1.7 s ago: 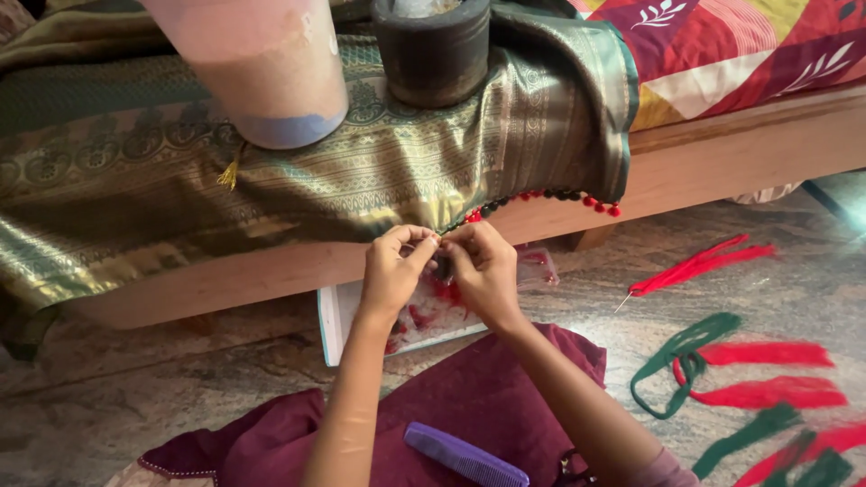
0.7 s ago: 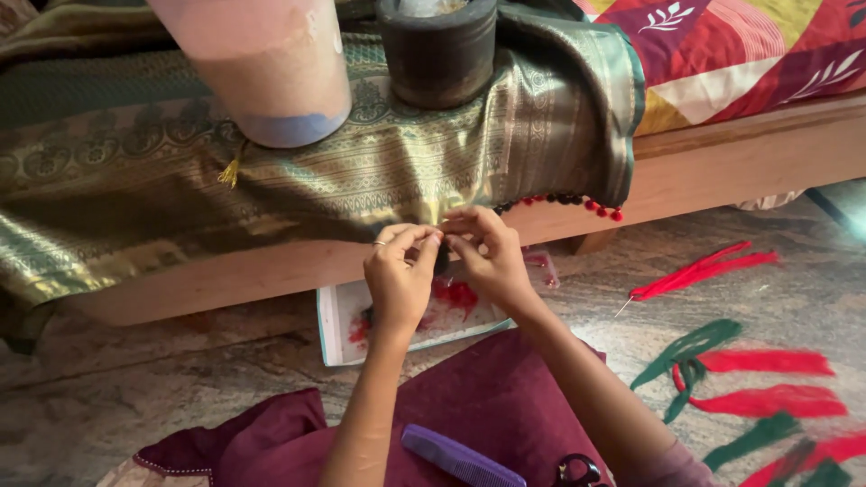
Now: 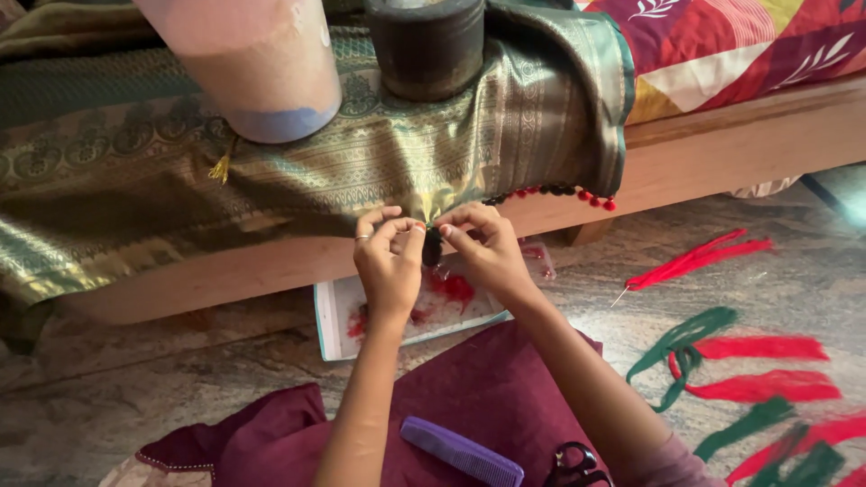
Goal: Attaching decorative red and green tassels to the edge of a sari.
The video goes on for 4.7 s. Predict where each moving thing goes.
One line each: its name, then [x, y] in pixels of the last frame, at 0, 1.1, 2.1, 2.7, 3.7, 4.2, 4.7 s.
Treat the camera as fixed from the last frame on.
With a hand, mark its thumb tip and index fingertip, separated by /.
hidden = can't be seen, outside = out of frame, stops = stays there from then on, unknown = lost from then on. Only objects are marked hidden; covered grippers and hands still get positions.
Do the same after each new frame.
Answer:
green and gold silk sari: [334, 162] [338, 171] [340, 167] [342, 160] [363, 146] [360, 158] [366, 154]
black-handled scissors: [574, 468] [574, 468] [574, 468] outside outside outside [567, 356]
left hand: [418, 227]/[417, 225] [427, 210]/[434, 236] [429, 246]/[433, 246] [428, 246]/[430, 248] [430, 239]/[432, 241] [421, 240]/[425, 243] [423, 246]/[425, 247]
right hand: [444, 232]/[441, 224] [449, 211]/[450, 213] [444, 269]/[449, 260] [542, 485]/[537, 467] outside outside [574, 364]/[591, 380]

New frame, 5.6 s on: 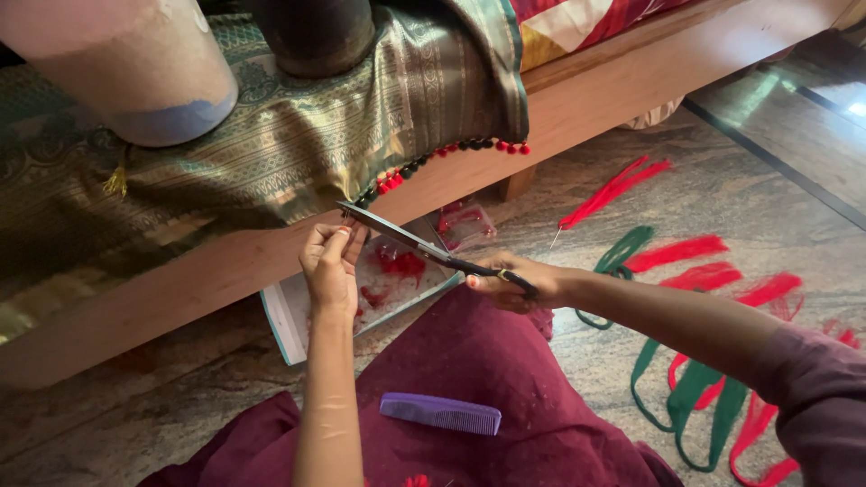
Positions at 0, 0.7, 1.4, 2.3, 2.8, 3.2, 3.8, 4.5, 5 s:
green and gold silk sari: [257, 149] [239, 160] [230, 167] [224, 150] [227, 151] [229, 154] stops
black-handled scissors: [444, 258] [454, 269] [460, 244] [428, 206] [420, 204] [421, 205] [427, 209] [491, 440] hidden
dark green thread bundle with needle: [360, 233] [347, 233] [344, 247] [340, 252] [341, 252] [343, 253] [346, 253] [335, 267] [347, 271]
left hand: [344, 228]/[341, 234] [323, 227]/[310, 220] [336, 219]/[350, 225] [335, 228]/[349, 221] [336, 229]/[349, 223] [337, 228]/[351, 222] [340, 227]/[356, 224] [327, 248]/[339, 246] [338, 260]/[349, 257]
right hand: [472, 280]/[490, 292] [497, 294]/[517, 303] [493, 278]/[521, 258] [465, 239]/[481, 207] [460, 237]/[478, 199] [460, 242]/[485, 201] [471, 243]/[480, 208] [534, 463]/[534, 427] [383, 312]/[388, 296]

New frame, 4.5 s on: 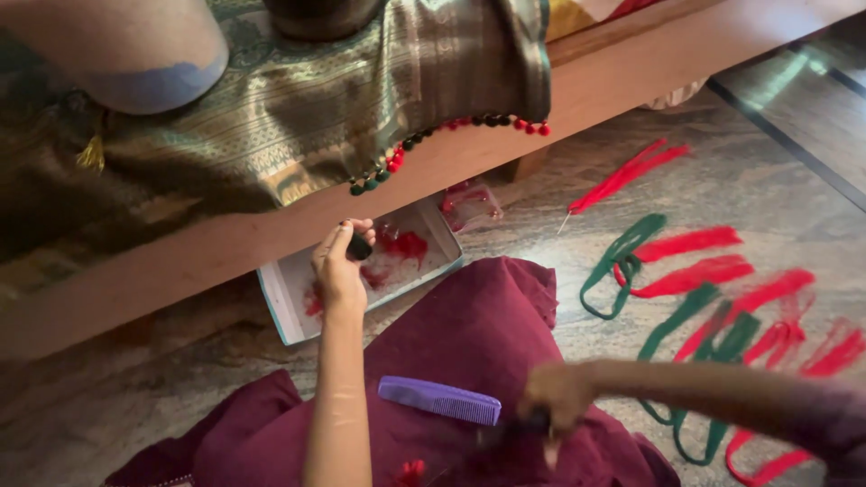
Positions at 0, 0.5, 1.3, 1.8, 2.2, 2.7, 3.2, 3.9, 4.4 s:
green and gold silk sari: [250, 119] [250, 119] [250, 119] [238, 126] [237, 131] [236, 134] [230, 130] stops
black-handled scissors: [507, 430] hidden hidden hidden hidden hidden hidden hidden [496, 450]
dark green thread bundle with needle: [359, 246] [369, 250] [371, 384] [332, 440] stops
left hand: [345, 223]/[357, 222] [354, 237]/[366, 233] [330, 190]/[339, 188] [365, 197]/[371, 193] [356, 198]/[353, 198] [355, 189]/[364, 190] [370, 190]/[375, 184] [313, 218]/[347, 196] [245, 451]/[242, 448]
right hand: [552, 457]/[551, 419] [400, 293]/[407, 277] [393, 395]/[392, 418] [402, 342]/[394, 356] [493, 131]/[479, 136] [546, 101]/[539, 114] [598, 57]/[590, 54] [581, 95]/[583, 93] [462, 341]/[459, 336]

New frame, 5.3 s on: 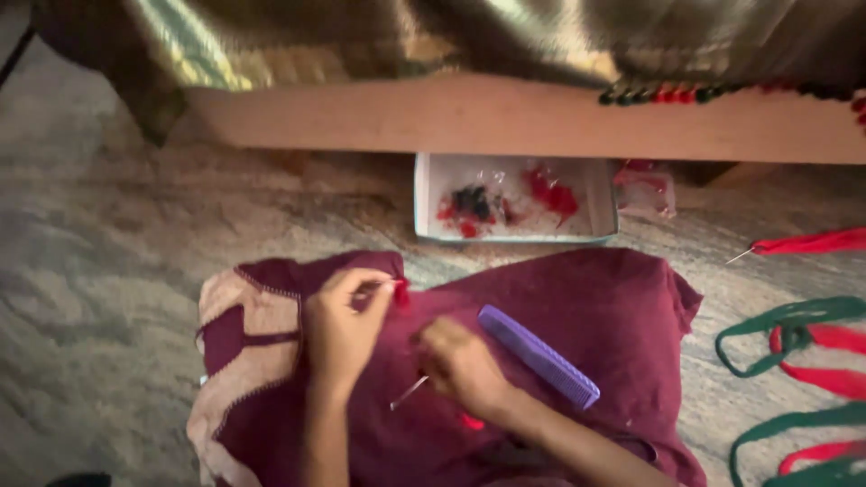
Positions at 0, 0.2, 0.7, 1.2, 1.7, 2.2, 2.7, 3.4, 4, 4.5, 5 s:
green and gold silk sari: [433, 30] [433, 30] [433, 30] [479, 54] [479, 51] [478, 56] [480, 52] [482, 65] [490, 41] [492, 51] [493, 54]
red thread bundle with needle: [402, 294] [466, 247] [568, 241] [534, 220] [541, 214] [537, 214] [538, 206] [539, 210] [541, 182] [553, 188] [556, 185]
left hand: [388, 282]/[384, 275] [467, 251]/[464, 244] [558, 182]/[562, 178] [534, 155]/[531, 164] [532, 152]/[534, 161] [528, 157]/[529, 167] [528, 156]/[523, 168] [532, 143]/[532, 184] [569, 163]/[568, 149] [549, 154]/[561, 158] [537, 146]/[563, 145]
right hand: [431, 360]/[421, 342] [471, 284]/[476, 267] [579, 207]/[581, 199] [541, 189]/[535, 180] [548, 179]/[543, 175] [540, 178]/[534, 174] [556, 169]/[579, 148] [548, 171]/[542, 171] [576, 148]/[569, 151] [580, 115]/[577, 116] [591, 91]/[585, 95]

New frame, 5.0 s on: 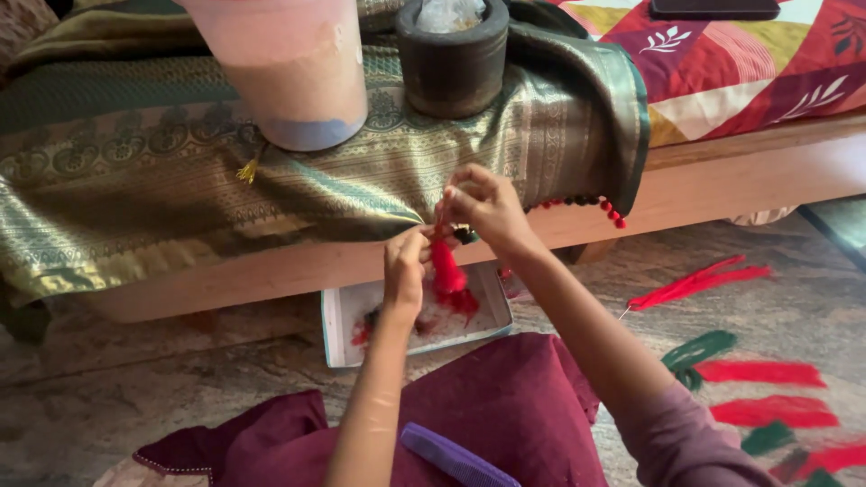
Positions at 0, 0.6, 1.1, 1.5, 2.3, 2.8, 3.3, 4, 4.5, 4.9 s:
green and gold silk sari: [355, 176] [351, 177] [341, 173] [344, 177] [347, 162] stops
purple plastic comb: [459, 457] [459, 457] [459, 457] [459, 457] [459, 457] [459, 457] [459, 457] [446, 450] [503, 272] [503, 258]
red thread bundle with needle: [445, 264] [431, 209] [437, 249] [428, 265] [433, 246] [431, 241] [431, 252] stops
left hand: [421, 234]/[444, 229] [428, 237]/[441, 228] [421, 243]/[411, 233] [421, 245]/[406, 250] [410, 242]/[404, 226] [433, 238]/[435, 246] [425, 243]/[415, 228] [418, 228]/[429, 239] [419, 227]/[426, 234] [418, 226]/[424, 230]
right hand: [450, 186]/[447, 190] [449, 129]/[447, 131] [479, 237]/[474, 242] [442, 332]/[423, 323] [431, 231]/[432, 245] [441, 238]/[434, 239] [430, 234]/[435, 252] [435, 429]/[441, 396] [488, 270]/[471, 260] [487, 258]/[469, 250]

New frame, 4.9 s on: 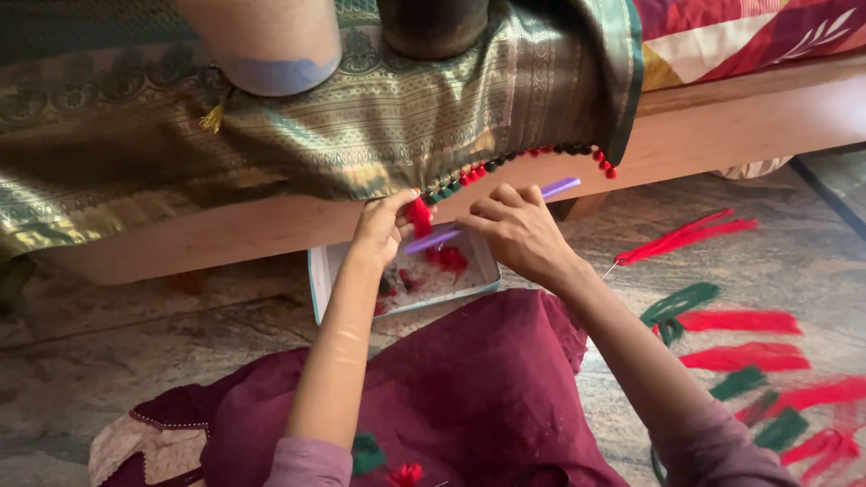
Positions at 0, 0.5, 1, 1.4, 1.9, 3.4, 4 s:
green and gold silk sari: [332, 127] [333, 124] [338, 132] [335, 132] [335, 127] [350, 135] [370, 138]
purple plastic comb: [492, 215] [483, 223] [518, 232] [514, 292] [483, 425] stops
red thread bundle with needle: [419, 216] [419, 217] [426, 223] [428, 224] [424, 214] [433, 206] [439, 208]
left hand: [411, 190]/[417, 194] [411, 191]/[416, 194] [422, 197]/[429, 199] [424, 204]/[438, 215] [425, 219]/[431, 219] [427, 210]/[423, 220] [440, 207]/[447, 213]
right hand: [481, 221]/[462, 213] [498, 234]/[485, 215] [482, 218]/[459, 209] [491, 282]/[482, 272] [427, 200]/[430, 208] [338, 141]/[332, 134] [265, 142]/[259, 145]

